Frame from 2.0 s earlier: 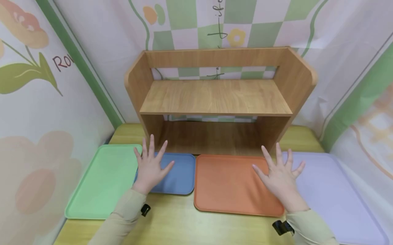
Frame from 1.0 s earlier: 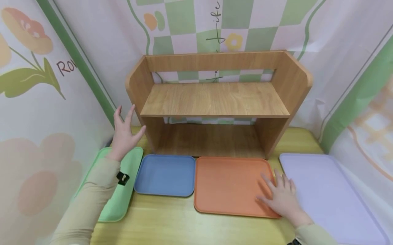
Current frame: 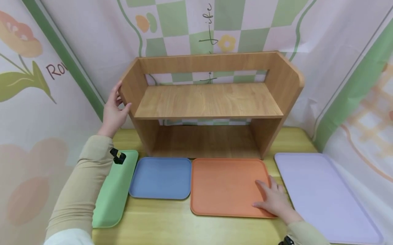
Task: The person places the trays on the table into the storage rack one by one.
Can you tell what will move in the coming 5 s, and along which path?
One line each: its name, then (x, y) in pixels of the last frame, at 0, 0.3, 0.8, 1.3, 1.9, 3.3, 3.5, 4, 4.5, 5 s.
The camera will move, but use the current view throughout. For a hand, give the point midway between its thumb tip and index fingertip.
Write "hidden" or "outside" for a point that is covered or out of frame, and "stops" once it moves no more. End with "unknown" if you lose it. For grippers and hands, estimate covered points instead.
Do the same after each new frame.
orange tray: (232, 187) (232, 187) (232, 187) (233, 188) (234, 188) (237, 188) (237, 187) (234, 167) (221, 142) (219, 124)
right hand: (263, 193) (264, 194) (265, 193) (266, 193) (268, 190) (277, 185) (278, 182) (282, 163) (274, 141) (265, 128)

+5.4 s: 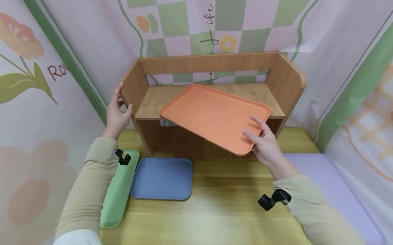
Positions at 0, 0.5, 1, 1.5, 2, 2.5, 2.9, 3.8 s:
orange tray: (216, 116) (203, 112) (196, 111) (196, 112) (190, 116) (180, 117) (174, 115) (169, 107)
right hand: (254, 123) (237, 123) (233, 121) (252, 112) (242, 121) (227, 126) (215, 127) (205, 121)

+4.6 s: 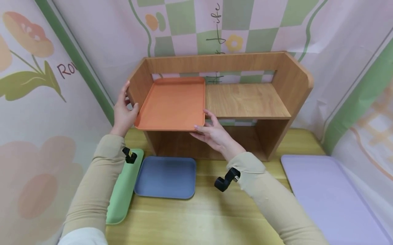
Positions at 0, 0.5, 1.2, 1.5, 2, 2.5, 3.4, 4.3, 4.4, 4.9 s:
lavender tray: (333, 198) (333, 198) (333, 198) (333, 198) (333, 198) (333, 198) (333, 198) (325, 195) (324, 195) (312, 192)
right hand: (208, 117) (220, 129) (255, 157) (279, 166) (328, 177) unknown

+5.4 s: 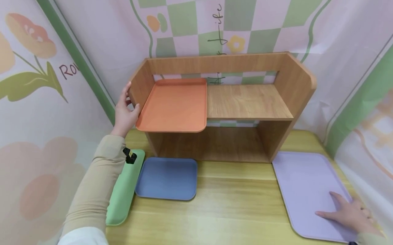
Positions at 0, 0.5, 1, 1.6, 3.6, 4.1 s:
right hand: (334, 201) (338, 199) (343, 195) (349, 194) unknown

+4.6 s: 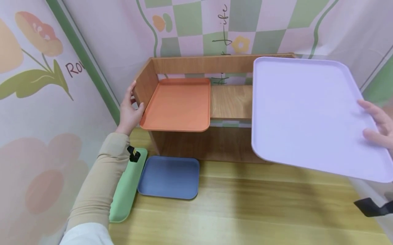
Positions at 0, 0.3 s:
lavender tray: (313, 114) (287, 112)
right hand: (369, 116) (338, 114)

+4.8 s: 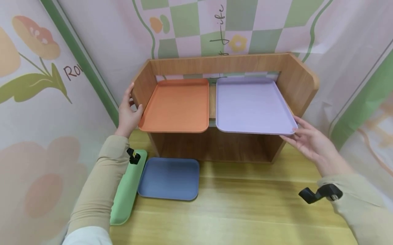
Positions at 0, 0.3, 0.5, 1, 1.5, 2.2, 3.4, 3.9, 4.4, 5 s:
small blue tray: (169, 178) (169, 178) (169, 178) (169, 178) (169, 178) (169, 178) (169, 178) (169, 179) (173, 180) (178, 182)
right hand: (301, 123) (301, 123) (301, 124) (302, 136) (272, 157) (241, 171) (206, 178) (206, 180) (209, 180) (211, 178)

